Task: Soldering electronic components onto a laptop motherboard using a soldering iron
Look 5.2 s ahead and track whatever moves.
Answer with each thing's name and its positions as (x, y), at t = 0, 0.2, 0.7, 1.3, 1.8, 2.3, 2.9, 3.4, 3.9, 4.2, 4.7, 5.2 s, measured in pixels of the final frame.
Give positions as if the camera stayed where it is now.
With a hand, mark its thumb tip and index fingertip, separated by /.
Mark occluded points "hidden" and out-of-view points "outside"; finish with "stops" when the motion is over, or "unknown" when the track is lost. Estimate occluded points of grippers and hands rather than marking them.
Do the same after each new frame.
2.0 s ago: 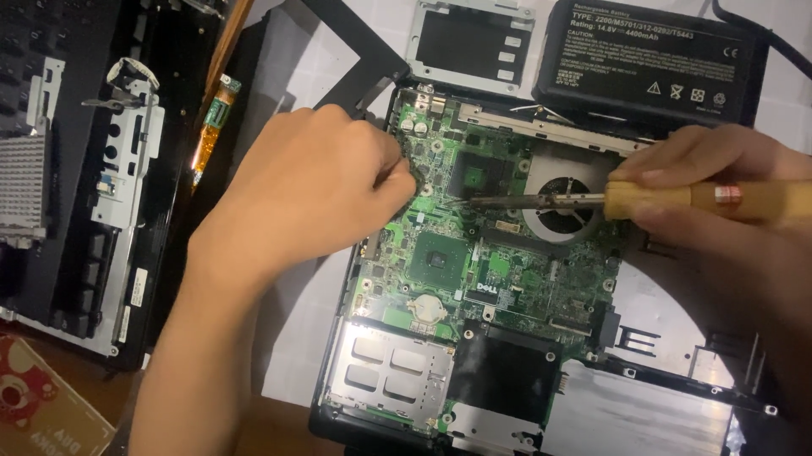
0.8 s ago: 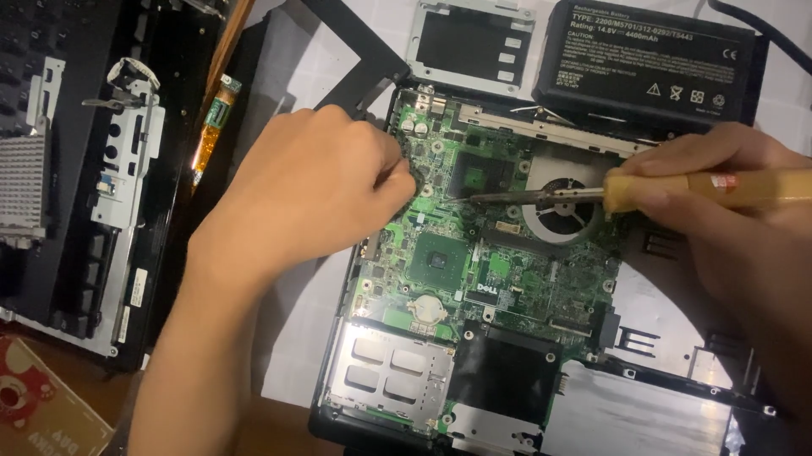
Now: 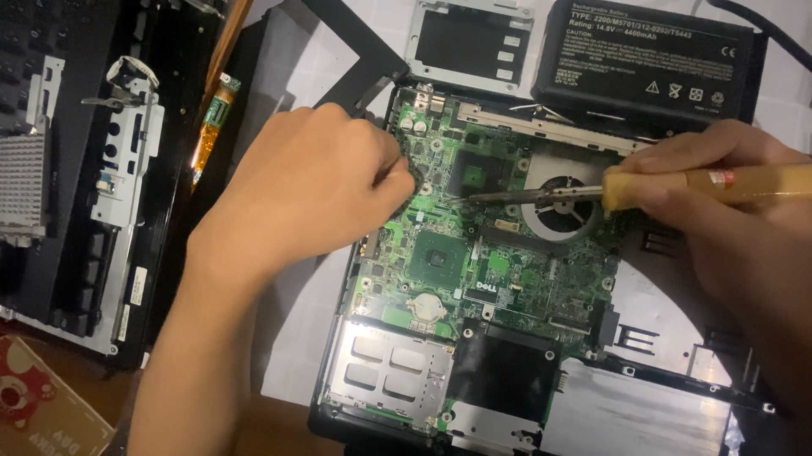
right hand: (624, 181)/(641, 173) (625, 183)/(642, 175) (620, 186)/(643, 175) (624, 193)/(650, 190) (626, 186)/(650, 196) (628, 176)/(645, 190) (621, 184)/(650, 184) (630, 209)/(655, 192) (630, 186)/(659, 173) stops

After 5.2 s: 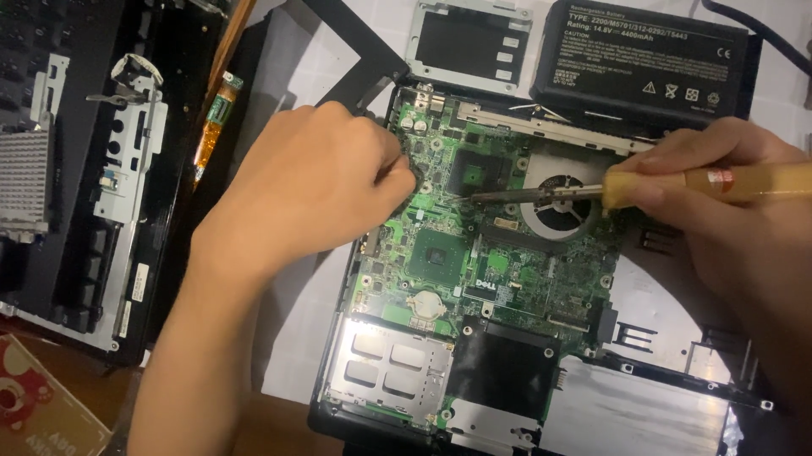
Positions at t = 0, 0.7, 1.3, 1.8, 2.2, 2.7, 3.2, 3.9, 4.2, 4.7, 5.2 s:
soldering iron with yellow handle: (624, 189) (625, 191) (624, 204) (623, 218) (620, 234) (624, 219) (620, 224) (619, 209) stops
right hand: (624, 184)/(650, 177) (629, 174)/(648, 170) (625, 204)/(653, 187) (621, 231)/(659, 208) (617, 236)/(656, 206) (633, 226)/(650, 206) (641, 232)/(627, 213) (635, 214)/(612, 213) (641, 220)/(623, 217) (638, 224)/(615, 218) (637, 219)/(626, 200)

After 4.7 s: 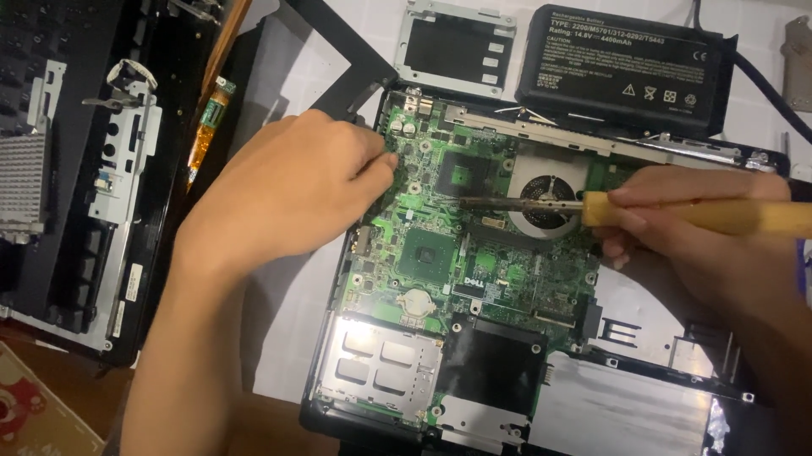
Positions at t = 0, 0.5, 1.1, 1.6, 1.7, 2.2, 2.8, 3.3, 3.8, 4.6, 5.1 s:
left hand: (385, 156)/(324, 198) (386, 156)/(325, 201) (385, 155)/(326, 204) (385, 157)/(324, 209) (385, 156)/(325, 206) (383, 155)/(325, 201) (384, 155)/(326, 204) (387, 128)/(342, 183) stops
right hand: (622, 222)/(600, 216) (620, 217)/(609, 198) (617, 215)/(607, 206) (608, 219)/(595, 230) (609, 223)/(598, 229) (620, 221)/(607, 203) (616, 218)/(608, 208) (616, 227)/(598, 219) (614, 230)/(590, 236) (612, 236)/(616, 267) (639, 211)/(617, 203)

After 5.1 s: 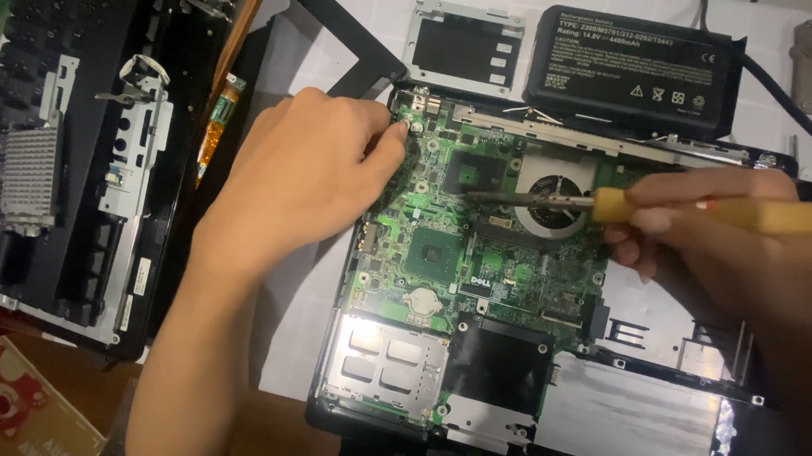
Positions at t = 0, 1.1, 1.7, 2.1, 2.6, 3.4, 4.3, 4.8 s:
right hand: (646, 213)/(624, 205) (626, 215)/(611, 196) (625, 221)/(613, 218) (621, 211)/(609, 207) (619, 208)/(611, 207) (621, 206)/(608, 210) (635, 198)/(615, 233) (638, 188)/(624, 209)

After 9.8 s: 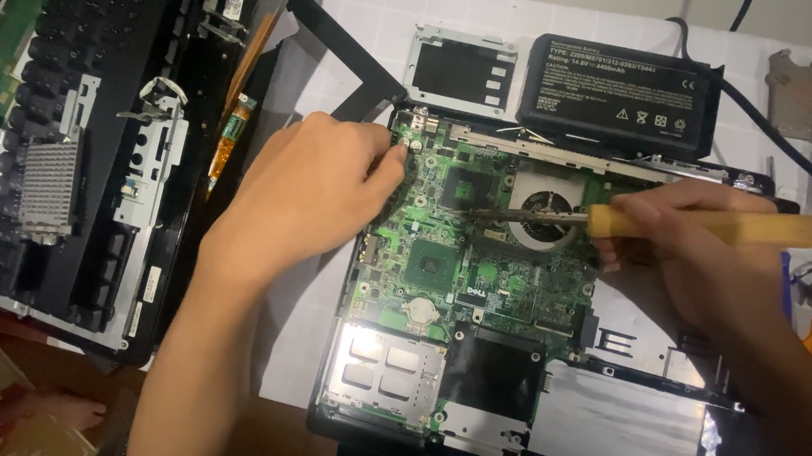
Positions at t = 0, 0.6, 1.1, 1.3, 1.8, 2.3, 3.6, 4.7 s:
soldering iron with yellow handle: (609, 220) (608, 224) (608, 225) (608, 224) (608, 220) (611, 221) (621, 206) (650, 196)
left hand: (393, 147)/(348, 198) (392, 146)/(345, 195) (394, 145)/(348, 195) (394, 143)/(344, 192) (394, 144)/(347, 194) (391, 145)/(343, 190) (394, 144)/(347, 194) (391, 142)/(335, 184)
right hand: (620, 205)/(611, 232) (613, 203)/(618, 227) (609, 237)/(623, 224) (609, 235)/(622, 219) (619, 204)/(621, 217) (628, 207)/(622, 223) (644, 188)/(633, 194) (711, 171)/(649, 180)

